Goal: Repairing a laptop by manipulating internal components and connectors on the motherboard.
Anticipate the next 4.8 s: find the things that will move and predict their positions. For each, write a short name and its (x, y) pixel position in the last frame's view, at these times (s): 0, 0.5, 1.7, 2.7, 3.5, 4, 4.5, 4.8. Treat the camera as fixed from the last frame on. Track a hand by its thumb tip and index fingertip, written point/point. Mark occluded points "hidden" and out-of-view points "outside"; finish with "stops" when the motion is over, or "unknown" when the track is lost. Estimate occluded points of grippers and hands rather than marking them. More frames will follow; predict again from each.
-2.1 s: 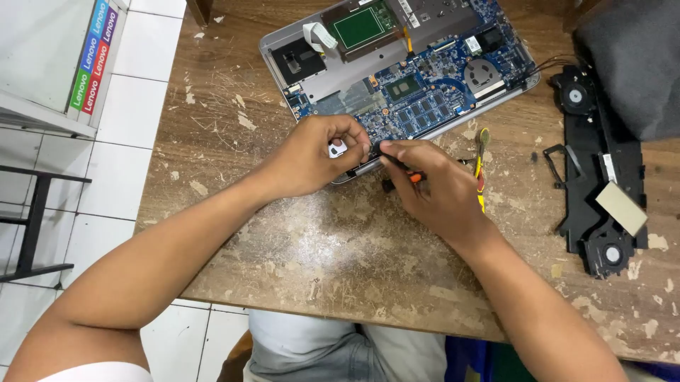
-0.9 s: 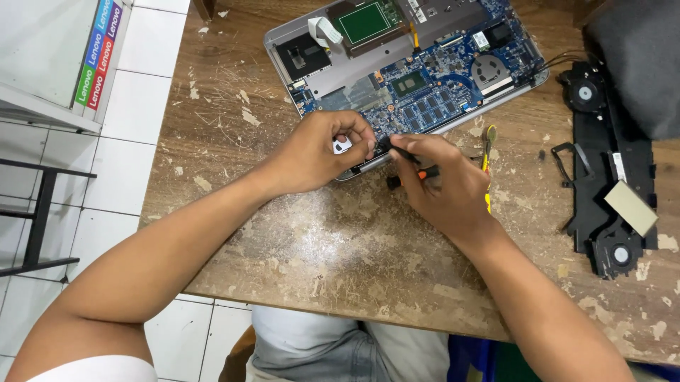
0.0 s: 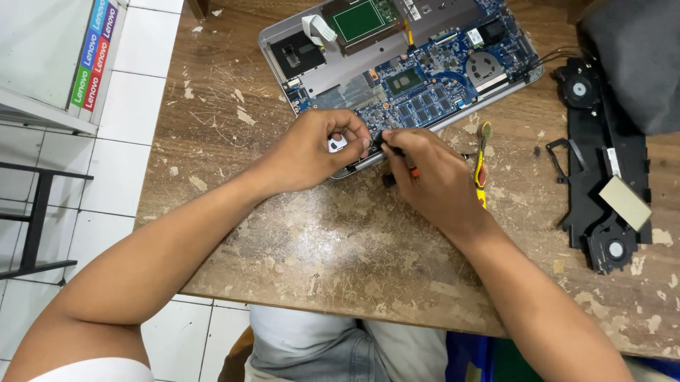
black tape-wrapped cable: (389, 145) (373, 150) (381, 150) (400, 139) (397, 141) (400, 138) (379, 149) (377, 150)
right hand: (382, 149)/(387, 146) (373, 158)/(375, 162) (380, 160)/(384, 160) (395, 143)/(409, 127) (395, 143)/(401, 136) (399, 138)/(407, 122) (392, 147)/(383, 145) (388, 149)/(379, 149)

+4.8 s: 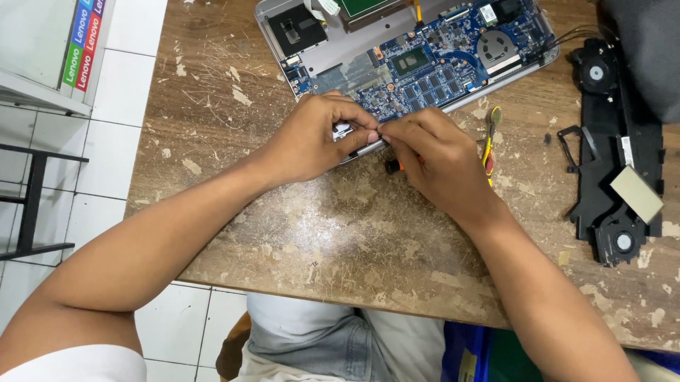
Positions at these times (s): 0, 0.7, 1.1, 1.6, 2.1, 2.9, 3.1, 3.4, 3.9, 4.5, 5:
black tape-wrapped cable: (380, 134) (380, 133) (382, 133) (381, 132) (381, 133) (378, 134) (378, 135) (390, 132) (397, 127) stops
right hand: (392, 133)/(382, 133) (386, 129)/(377, 126) (386, 129)/(380, 129) (386, 129)/(382, 129) (386, 130)/(381, 131) (383, 133)/(376, 134) (382, 135)/(375, 132) (388, 137)/(380, 122) (393, 131)/(405, 105) (389, 140)/(395, 129) (393, 142)/(397, 131)

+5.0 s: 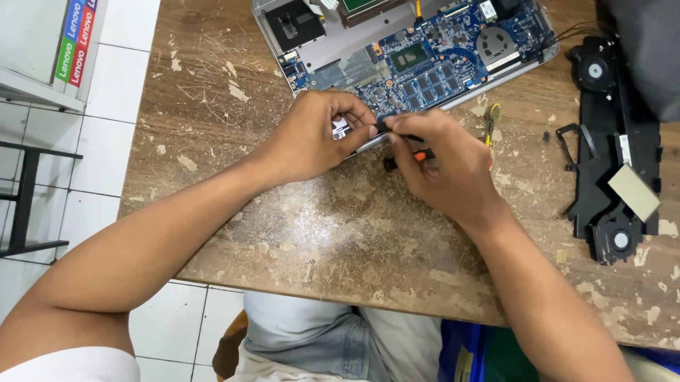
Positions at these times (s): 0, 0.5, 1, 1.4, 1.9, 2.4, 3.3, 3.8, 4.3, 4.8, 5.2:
black tape-wrapped cable: (395, 129) (397, 123) (395, 123) (398, 123) (397, 132) (389, 131) (396, 128) (402, 117) stops
right hand: (392, 139)/(396, 128) (392, 129)/(393, 120) (394, 126)/(391, 117) (394, 128)/(398, 114) (391, 137)/(393, 124) (383, 134)/(376, 121) (384, 129)/(375, 120) (395, 117)/(387, 107) (391, 120)/(382, 112) (403, 125)/(392, 117) (402, 124)/(392, 114)

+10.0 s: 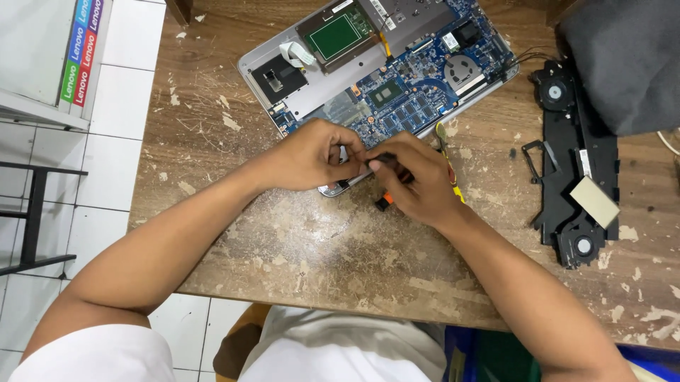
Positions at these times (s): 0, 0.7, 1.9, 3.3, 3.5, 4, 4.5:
right hand: (372, 160)/(368, 156) (383, 153)/(375, 150) (386, 151)/(376, 148) (381, 157)/(373, 153) (379, 152)/(372, 148) (371, 159)/(364, 157) (378, 153)/(368, 154)

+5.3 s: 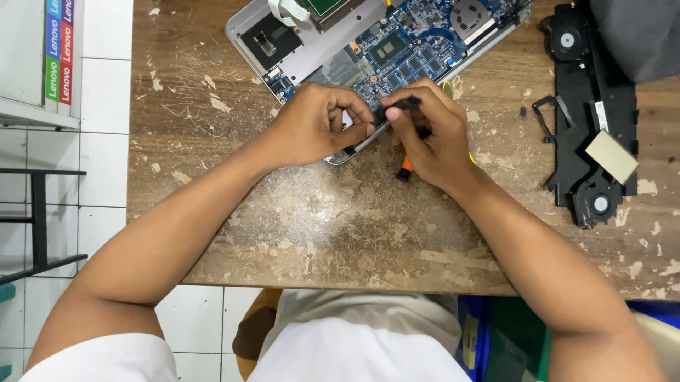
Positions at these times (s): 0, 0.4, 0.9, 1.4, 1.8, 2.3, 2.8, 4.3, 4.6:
black tape-wrapped cable: (398, 105) (395, 116) (392, 114) (390, 119) (390, 114) (394, 120) (389, 113) (395, 112) (396, 112)
right hand: (395, 107)/(383, 101) (384, 122)/(372, 117) (384, 121)/(373, 118) (383, 126)/(374, 125) (385, 118)/(375, 117) (385, 127)/(376, 122) (384, 116)/(376, 112) stops

